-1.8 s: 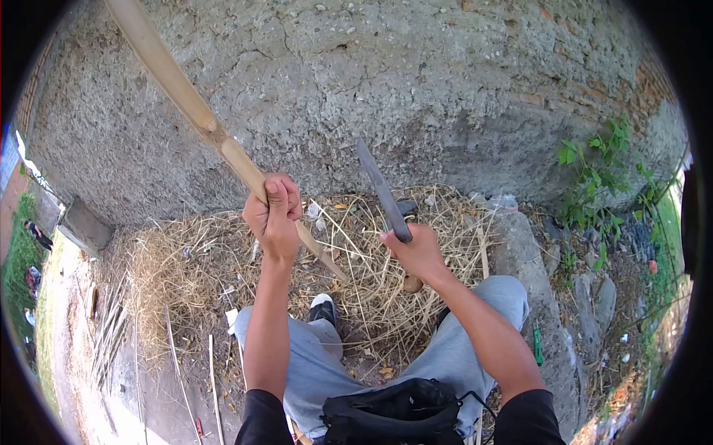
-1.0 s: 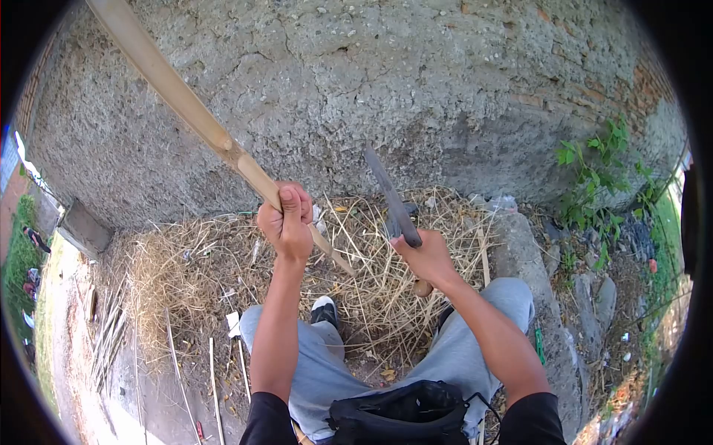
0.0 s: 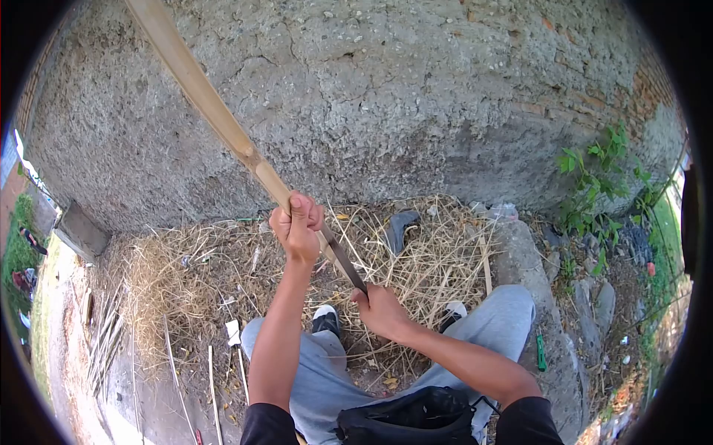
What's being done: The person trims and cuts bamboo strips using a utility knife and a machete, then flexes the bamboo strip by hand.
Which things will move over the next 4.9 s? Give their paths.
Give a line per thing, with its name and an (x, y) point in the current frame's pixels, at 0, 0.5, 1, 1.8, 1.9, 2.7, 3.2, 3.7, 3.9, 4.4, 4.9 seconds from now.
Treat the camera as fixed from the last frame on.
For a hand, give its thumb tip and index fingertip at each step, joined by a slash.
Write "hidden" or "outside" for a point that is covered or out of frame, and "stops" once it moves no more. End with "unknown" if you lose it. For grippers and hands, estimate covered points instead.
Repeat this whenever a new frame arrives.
long bamboo strip: (258, 166) (271, 162) (254, 172) (228, 172) (234, 172) (181, 192) (214, 170) (238, 171) (230, 179) (228, 174) (216, 174)
machete with wooden handle: (345, 263) (346, 258) (341, 257) (336, 255) (345, 275) (358, 251) (324, 243) (330, 247) (340, 262) (335, 257) (362, 287)
left hand: (292, 196)/(306, 216) (304, 198)/(315, 216) (291, 202)/(304, 223) (268, 195)/(284, 217) (277, 198)/(289, 218) (211, 207)/(235, 217) (248, 203)/(271, 203) (272, 208)/(294, 217) (265, 208)/(288, 216) (262, 207)/(285, 216) (249, 203)/(272, 213)
right hand: (356, 291)/(363, 299) (353, 282)/(358, 290) (354, 286)/(356, 292) (350, 293)/(356, 300) (356, 302)/(359, 305) (366, 282)/(366, 284) (350, 274)/(347, 287) (346, 283)/(348, 293) (356, 287)/(359, 296) (351, 293)/(356, 304) (370, 307)/(377, 315)

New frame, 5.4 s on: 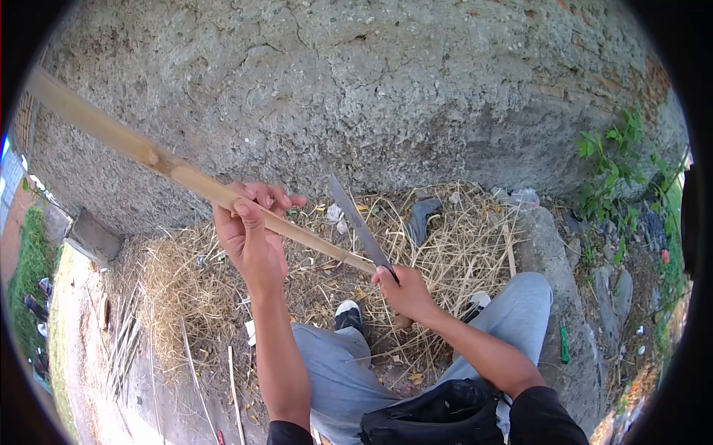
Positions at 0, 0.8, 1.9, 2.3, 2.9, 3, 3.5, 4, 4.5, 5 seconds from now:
long bamboo strip: (182, 174) (248, 138) (221, 197) (224, 200) (216, 209) (224, 209) (202, 223) (222, 224) (216, 214) (188, 230)
machete with wooden handle: (368, 239) (361, 248) (353, 256) (363, 277) (354, 271) (350, 277) (354, 278) (370, 286) (369, 282) (361, 294)
left hand: (231, 197)/(260, 191) (291, 158)/(312, 187) (285, 198)/(300, 230) (286, 202)/(302, 235) (279, 215)/(288, 247) (292, 217)/(294, 249) (272, 226)/(273, 254) (296, 233)/(286, 258) (286, 224)/(280, 250) (255, 237)/(253, 261)
right hand: (381, 271)/(378, 282) (377, 277)/(383, 290) (373, 292)/(379, 303) (373, 298)/(378, 306) (372, 300)/(377, 307) (370, 305)/(378, 313) (371, 299)/(378, 310) (384, 310)/(390, 320) (385, 307)/(392, 319) (375, 317)/(381, 324)

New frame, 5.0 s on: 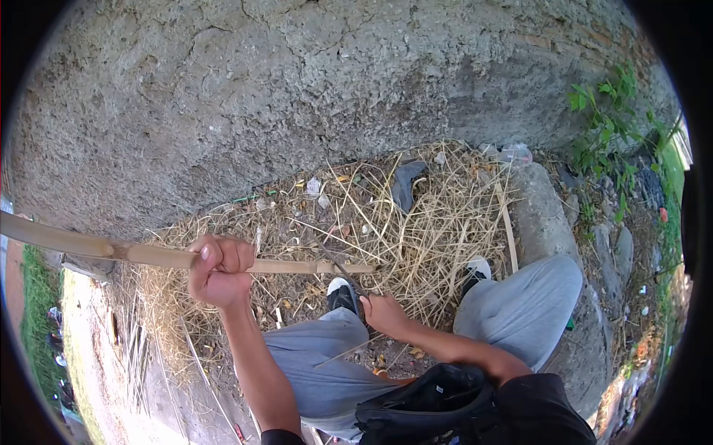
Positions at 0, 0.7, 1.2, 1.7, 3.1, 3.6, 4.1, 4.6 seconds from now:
long bamboo strip: (136, 254) (134, 257) (137, 235) (158, 177) (145, 214) (139, 217) (138, 219) (94, 283)
machete with wooden handle: (345, 275) (371, 280) (387, 282) (325, 244) (352, 262) (391, 286) (385, 282) (386, 282)
left hand: (202, 246)/(209, 270) (200, 253)/(205, 273) (174, 248)/(205, 249) (208, 214)/(240, 217) (193, 232)/(227, 237) (181, 230)/(210, 233) (182, 230)/(210, 234) (101, 272)/(123, 285)
right hand: (363, 299)/(371, 304) (384, 307)/(390, 308) (400, 304)/(406, 306) (353, 284)/(361, 295) (371, 295)/(379, 300) (397, 301)/(406, 305) (397, 303)/(405, 307) (401, 303)/(411, 304)

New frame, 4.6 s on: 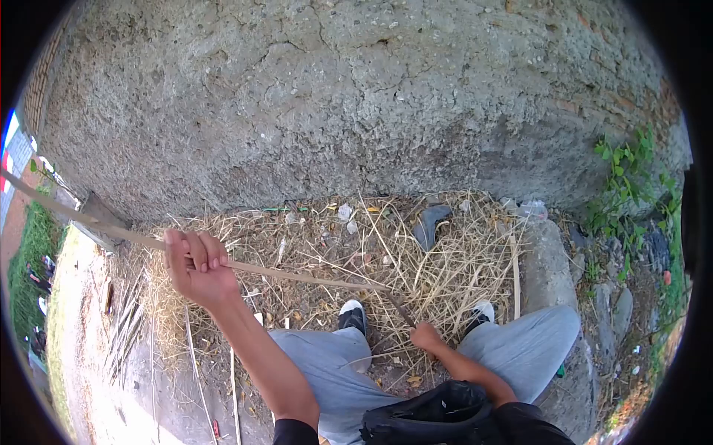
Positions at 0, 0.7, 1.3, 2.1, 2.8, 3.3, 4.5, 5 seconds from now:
long bamboo strip: (152, 244) (244, 232) (337, 225) (338, 212) (369, 232) (317, 230) (305, 201) (313, 247)
machete with wooden handle: (400, 309) (510, 212) (605, 167) (613, 159) (559, 125) (601, 143) (611, 174) (615, 177)
left hand: (163, 236)/(184, 253) (161, 291)/(164, 293) (186, 267)/(193, 274) (179, 275)/(184, 279) (178, 274)/(184, 283) (167, 287)/(177, 299) (180, 264)/(204, 281) (170, 281)/(183, 296)
right hand: (410, 330)/(419, 333) (505, 260)/(508, 275) (550, 174)/(570, 184) (557, 176)/(576, 182) (531, 179)/(546, 185) (577, 183)/(579, 185) (580, 195)/(586, 204) (582, 195)/(593, 205)

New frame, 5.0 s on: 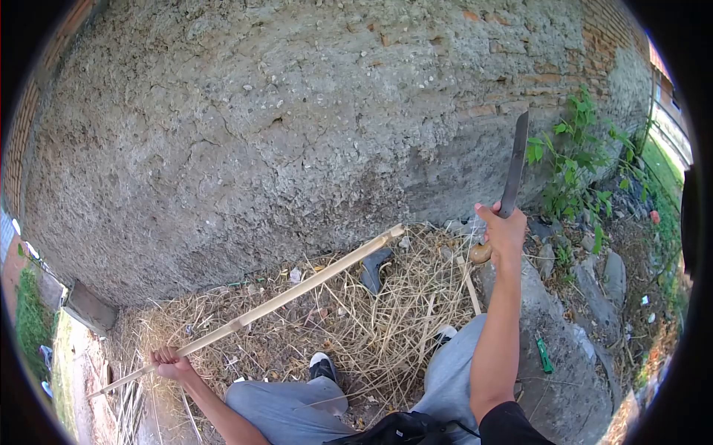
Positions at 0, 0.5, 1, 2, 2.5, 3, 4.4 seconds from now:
long bamboo strip: (256, 314) (252, 308) (250, 304) (238, 308) (246, 313) (241, 301) (226, 317)
machete with wooden handle: (515, 172) (509, 173) (510, 173) (567, 309) (569, 392) (566, 379) hidden
green utility knife: (545, 355) (545, 355) (545, 355) (545, 355) (545, 355) (545, 355) (427, 267)
left hand: (149, 353)/(160, 363) (156, 362)/(164, 370) (159, 361)/(165, 369) (159, 359)/(168, 366) (159, 357)/(168, 365) (163, 357)/(171, 365) (182, 327)/(192, 334)
right hand: (479, 208)/(495, 213) (471, 207)/(488, 211) (473, 207)/(489, 212) (564, 337)/(569, 337) (566, 418)/(578, 415) (560, 393)/(573, 379) (407, 269)/(410, 265)

